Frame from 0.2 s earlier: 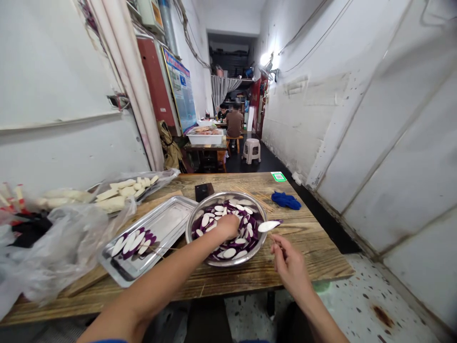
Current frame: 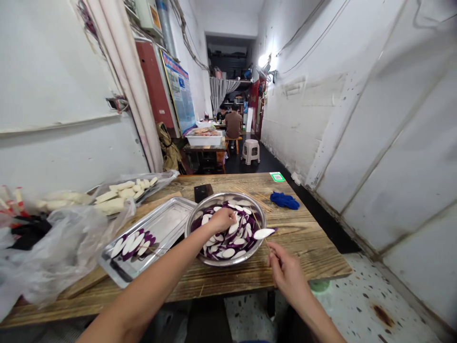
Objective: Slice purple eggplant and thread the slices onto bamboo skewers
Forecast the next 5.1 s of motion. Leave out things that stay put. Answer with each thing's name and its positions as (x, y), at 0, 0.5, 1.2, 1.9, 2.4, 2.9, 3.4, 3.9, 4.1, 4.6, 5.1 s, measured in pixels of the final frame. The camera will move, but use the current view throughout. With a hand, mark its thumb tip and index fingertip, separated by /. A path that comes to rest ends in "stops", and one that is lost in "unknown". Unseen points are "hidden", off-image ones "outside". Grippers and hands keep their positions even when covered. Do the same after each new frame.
bamboo skewer: (264, 237) (262, 243) (258, 247) (253, 250) (251, 249) (249, 247) (249, 247) (250, 246) (248, 247) (251, 241) (261, 237)
long pointed eggplant slice: (264, 233) (262, 240) (258, 245) (254, 248) (252, 247) (250, 245) (250, 245) (251, 244) (249, 245) (252, 237) (260, 233)
oval eggplant slice: hidden hidden hidden (229, 215) (231, 217) (231, 217) (232, 218) (235, 219) (234, 221) (246, 230) (254, 226)
left hand: (236, 223)/(235, 223) (239, 229)/(238, 225) (235, 220)/(233, 222) (233, 212)/(232, 211) (235, 214)/(233, 212) (235, 215)/(233, 213) (235, 216)/(234, 214) (237, 218)/(237, 216) (238, 219)/(237, 217) (249, 229)/(247, 227) (229, 228)/(231, 222)
right hand: (272, 256)/(266, 245) (271, 261)/(264, 250) (271, 266)/(262, 256) (266, 270)/(257, 258) (263, 270)/(255, 258) (261, 268)/(253, 256) (260, 267)/(252, 254) (260, 265)/(251, 252) (259, 267)/(251, 253) (257, 260)/(254, 246) (268, 257)/(263, 244)

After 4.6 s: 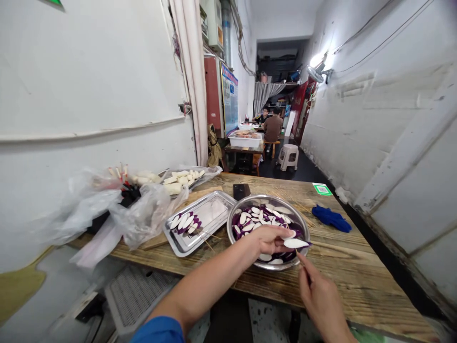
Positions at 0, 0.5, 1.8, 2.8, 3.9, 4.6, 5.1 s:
bamboo skewer: (295, 248) (306, 246) (293, 254) (295, 252) (299, 254) stops
long pointed eggplant slice: (296, 243) (306, 242) (294, 252) (295, 247) (301, 254) stops
oval eggplant slice: (289, 234) (298, 233) (286, 244) (287, 238) (291, 243) stops
long oval eggplant slice: hidden hidden (274, 218) (281, 226) (280, 219) (282, 221) (284, 223)
left hand: (293, 234)/(290, 232) (268, 228)/(271, 222) (278, 219)/(277, 216) (285, 226)/(283, 222) (284, 216)/(284, 212) (286, 218)/(286, 214) (287, 220)/(286, 216)
right hand: (301, 269)/(296, 254) (314, 270)/(307, 254) (306, 279)/(294, 262) (304, 272)/(295, 258) (314, 285)/(304, 261) stops

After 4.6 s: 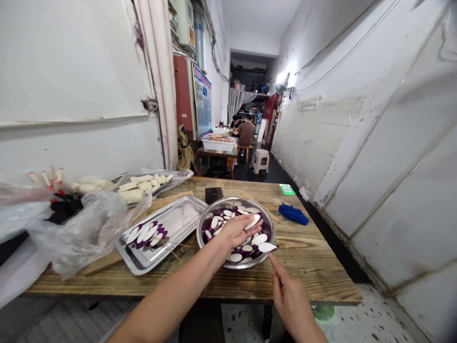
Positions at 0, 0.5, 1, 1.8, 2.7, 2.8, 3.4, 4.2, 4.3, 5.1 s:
bamboo skewer: (266, 248) (266, 249) (266, 249) (265, 247) (277, 239) (276, 240) (265, 249) (261, 252) stops
long pointed eggplant slice: (267, 247) (268, 249) (268, 249) (266, 246) (278, 236) (278, 237) (267, 247) (263, 250) stops
oval eggplant slice: (259, 239) (260, 242) (260, 241) (258, 238) (273, 229) (272, 230) (260, 240) (256, 243) stops
long oval eggplant slice: (252, 222) (253, 224) (253, 224) (252, 224) (268, 224) (268, 225) (255, 235) (252, 238) stops
left hand: (255, 218)/(255, 215) (256, 221)/(256, 217) (255, 221)/(255, 216) (254, 221)/(254, 217) (248, 246)/(250, 244) (246, 245)/(250, 242) (248, 222)/(248, 220) stops
right hand: (275, 274)/(269, 254) (276, 275)/(270, 255) (276, 276)/(270, 256) (274, 273)/(268, 253) (284, 260)/(280, 244) (285, 261)/(279, 246) (276, 271)/(268, 255) (272, 275)/(263, 258) stops

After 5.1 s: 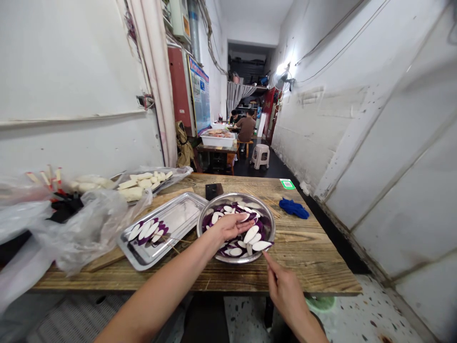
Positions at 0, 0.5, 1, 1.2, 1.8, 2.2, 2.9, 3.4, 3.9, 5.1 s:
bamboo skewer: (260, 247) (261, 244) (260, 237) (257, 238) (256, 237) (256, 238) (257, 243) (256, 242) (255, 241) (183, 239)
long pointed eggplant slice: (261, 246) (262, 242) (259, 233) (248, 220) (250, 220) (251, 222) (253, 226) (252, 228) (251, 228) hidden
oval eggplant slice: (255, 239) (256, 236) (255, 226) (244, 215) (244, 216) (247, 217) (246, 224) (244, 224) (244, 224) hidden
long oval eggplant slice: (251, 233) (252, 231) (251, 219) (239, 209) (240, 209) (243, 211) (246, 220) (243, 218) (243, 219) hidden
small eggplant slice: (244, 217) (248, 221) (248, 211) (235, 203) (236, 203) (240, 202) (243, 213) (236, 210) (237, 212) hidden
left hand: (247, 216)/(246, 215) (252, 221)/(251, 219) (252, 221)/(251, 220) (244, 213)/(241, 212) (247, 215)/(242, 213) (251, 218)/(247, 215) (246, 213)/(244, 214) (237, 208)/(236, 211) (238, 212)/(237, 211) unknown
right hand: (271, 269)/(263, 252) (270, 264)/(264, 248) (268, 254)/(263, 245) (266, 260)/(260, 251) (266, 259)/(260, 248) (265, 260)/(256, 256) (261, 268)/(256, 259) (262, 270)/(258, 259) (261, 271)/(257, 259) (279, 215)/(280, 215)

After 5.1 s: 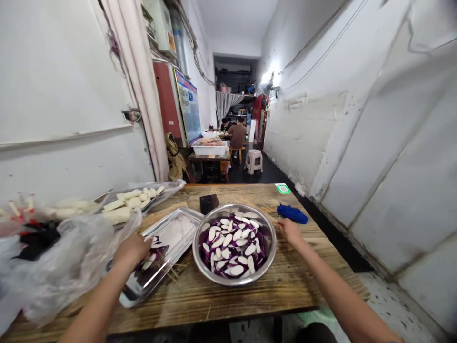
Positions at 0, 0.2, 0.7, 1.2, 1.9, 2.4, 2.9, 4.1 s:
bamboo skewer: (178, 264) (165, 266) (164, 259) stops
bamboo skewer: hidden hidden (267, 211) (279, 194) (287, 234) (294, 245) (277, 256) (266, 253)
right hand: (279, 225)/(280, 224) (272, 218)/(274, 217) (269, 217)/(271, 215) (285, 216)/(282, 219) (296, 268)/(294, 271) (306, 282)/(303, 290) (301, 296)/(294, 287) (291, 286)/(281, 283)

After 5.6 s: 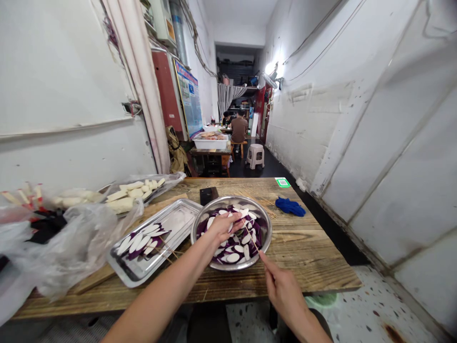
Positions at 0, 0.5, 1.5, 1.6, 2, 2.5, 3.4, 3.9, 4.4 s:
bamboo skewer: (251, 238) (251, 236) (268, 228) (269, 230) (267, 238) (259, 242) stops
oval eggplant slice: (243, 213) (245, 214) (268, 218) (268, 220) (267, 229) (259, 233) stops
left hand: (242, 216)/(239, 214) (244, 217)/(240, 215) (248, 230)/(249, 227) (247, 240)/(249, 233) (250, 224)/(247, 223) (244, 215)/(241, 216) stops
right hand: (266, 269)/(260, 252) (268, 268)/(260, 251) (277, 253)/(271, 236) (279, 255)/(273, 238) (281, 267)/(273, 248) (274, 271)/(265, 253) stops

